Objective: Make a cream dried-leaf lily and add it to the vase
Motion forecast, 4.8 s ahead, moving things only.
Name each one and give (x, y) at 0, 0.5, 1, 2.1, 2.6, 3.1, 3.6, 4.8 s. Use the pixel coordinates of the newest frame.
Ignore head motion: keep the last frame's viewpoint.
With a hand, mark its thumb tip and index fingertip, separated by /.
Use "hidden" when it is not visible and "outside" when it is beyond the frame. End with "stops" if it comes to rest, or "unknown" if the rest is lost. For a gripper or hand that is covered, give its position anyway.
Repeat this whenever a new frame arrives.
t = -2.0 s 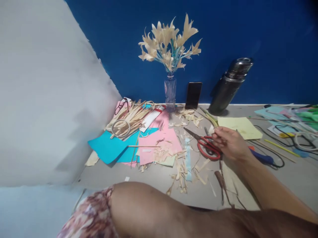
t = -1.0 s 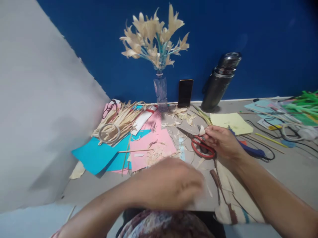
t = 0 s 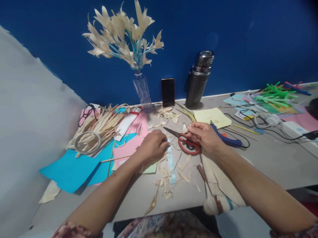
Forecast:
thin dried-leaf strip: hidden hidden hidden hidden hidden hidden (173, 156) (173, 164)
left hand: (166, 141)/(165, 143) (166, 141)/(166, 144) (166, 140)/(167, 143) (159, 132)/(161, 137) (162, 134)/(165, 137) unknown
right hand: (187, 127)/(189, 131) (186, 128)/(188, 133) (184, 130)/(188, 136) (179, 139)/(180, 138) (180, 139)/(181, 143) (183, 132)/(181, 136) (178, 142)/(174, 144) (177, 143)/(182, 147)

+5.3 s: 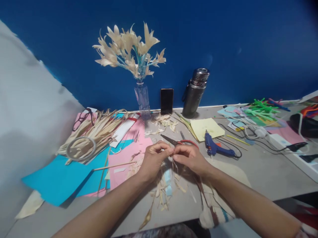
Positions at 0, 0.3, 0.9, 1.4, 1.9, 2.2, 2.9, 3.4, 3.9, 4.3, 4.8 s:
thin dried-leaf strip: (173, 163) (175, 162) (178, 162) (175, 151) hidden hidden hidden hidden hidden hidden hidden
left hand: (175, 149)/(173, 153) (176, 150)/(174, 155) (179, 157)/(179, 161) (168, 139)/(167, 141) (167, 141)/(166, 141) (171, 144)/(168, 145) (178, 152)/(173, 152) (177, 149)/(173, 150) (176, 151)/(172, 147) (178, 151)/(173, 149) (176, 151)/(174, 154)
right hand: (173, 156)/(175, 158) (174, 156)/(177, 159) (177, 155)/(179, 158) (180, 152)/(180, 151) (179, 159)/(183, 158) (179, 151)/(182, 153) (182, 139)/(184, 146) (178, 144)/(179, 150) (178, 145)/(180, 149) (176, 147)/(179, 151) (176, 149)/(180, 152)

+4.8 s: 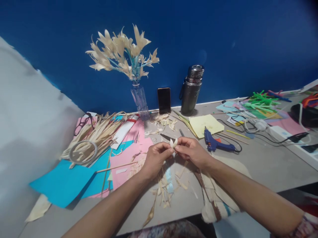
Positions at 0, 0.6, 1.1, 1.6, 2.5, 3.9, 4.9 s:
cream dried-leaf lily blossom: (173, 143) (168, 139) (170, 142) (171, 143) (174, 145) (200, 120) (198, 130)
blue hot glue gun: (216, 143) (216, 143) (216, 143) (216, 143) (214, 142) (224, 128) (232, 135)
left hand: (175, 149)/(173, 152) (171, 145)/(168, 148) (173, 148)/(168, 151) (172, 147)/(169, 151) (172, 149)/(171, 152) (207, 119)/(199, 120) (191, 133)/(192, 137)
right hand: (174, 147)/(178, 149) (174, 145)/(177, 147) (175, 146)/(177, 148) (176, 144)/(176, 146) (227, 149)/(217, 140) (222, 133)/(222, 135) (234, 145)/(223, 145)

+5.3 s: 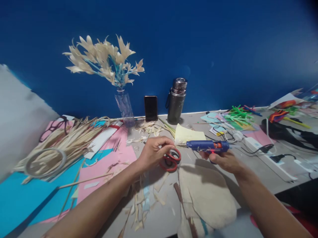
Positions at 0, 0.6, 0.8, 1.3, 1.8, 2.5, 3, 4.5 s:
cream dried-leaf lily blossom: (177, 142) (177, 143) (177, 143) (176, 142) (172, 138) (175, 148) (165, 145) (151, 155)
blue hot glue gun: (207, 146) (206, 146) (206, 146) (209, 147) (197, 149) (189, 156) stops
left hand: (173, 146)/(174, 150) (175, 148)/(175, 150) (175, 148)/(174, 150) (175, 147)/(173, 149) (172, 142)/(171, 145) (172, 152)/(173, 157) (163, 152)/(160, 154) (150, 157)/(150, 161)
right hand: (208, 156)/(202, 159) (204, 156)/(202, 158) (204, 157)/(201, 158) (206, 157)/(205, 158) (199, 154)/(199, 151) (180, 142)/(177, 152) (176, 135)/(169, 146) (152, 150)/(152, 149)

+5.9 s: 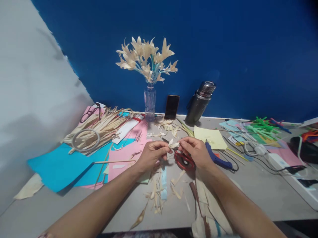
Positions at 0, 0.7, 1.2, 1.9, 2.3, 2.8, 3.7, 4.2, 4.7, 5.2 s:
cream dried-leaf lily blossom: (173, 145) (159, 131) (156, 130) (162, 138) (166, 141) (165, 140) (169, 141) (169, 142) stops
small cream dried-leaf petal: hidden hidden (174, 123) (171, 131) (172, 142) (170, 141) (173, 142) (173, 139) (176, 143) (172, 149)
left hand: (170, 148)/(170, 152) (159, 134)/(157, 137) (154, 132)/(153, 133) (160, 138)/(159, 139) (165, 143)/(163, 143) (166, 144)/(163, 144) (168, 147)/(165, 148) (168, 147)/(165, 149) (169, 147)/(167, 149) (171, 146)/(168, 148)
right hand: (180, 142)/(178, 145) (193, 132)/(191, 135) (177, 126)/(174, 125) (175, 130)/(173, 132) (175, 139)/(172, 139) (174, 140)/(172, 141) (177, 140)/(173, 142) (178, 137)/(177, 138) (178, 140)/(179, 142) (177, 146)/(176, 146)

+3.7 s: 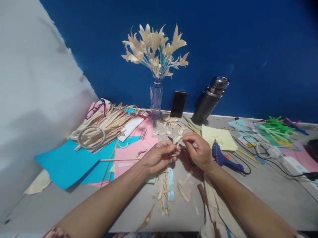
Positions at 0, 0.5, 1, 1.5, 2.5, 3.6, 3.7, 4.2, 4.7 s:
small cream dried-leaf petal: (181, 142) (181, 139) (184, 143) (180, 149) (177, 141) (178, 141) (178, 141) (181, 145) (179, 151)
right hand: (186, 140)/(182, 142) (187, 136)/(185, 137) (186, 140)/(188, 142) (185, 145)/(183, 146) (180, 142)/(180, 146) (180, 144)/(179, 147) (180, 144)/(180, 147) (185, 140)/(185, 144) (184, 145)/(183, 148)

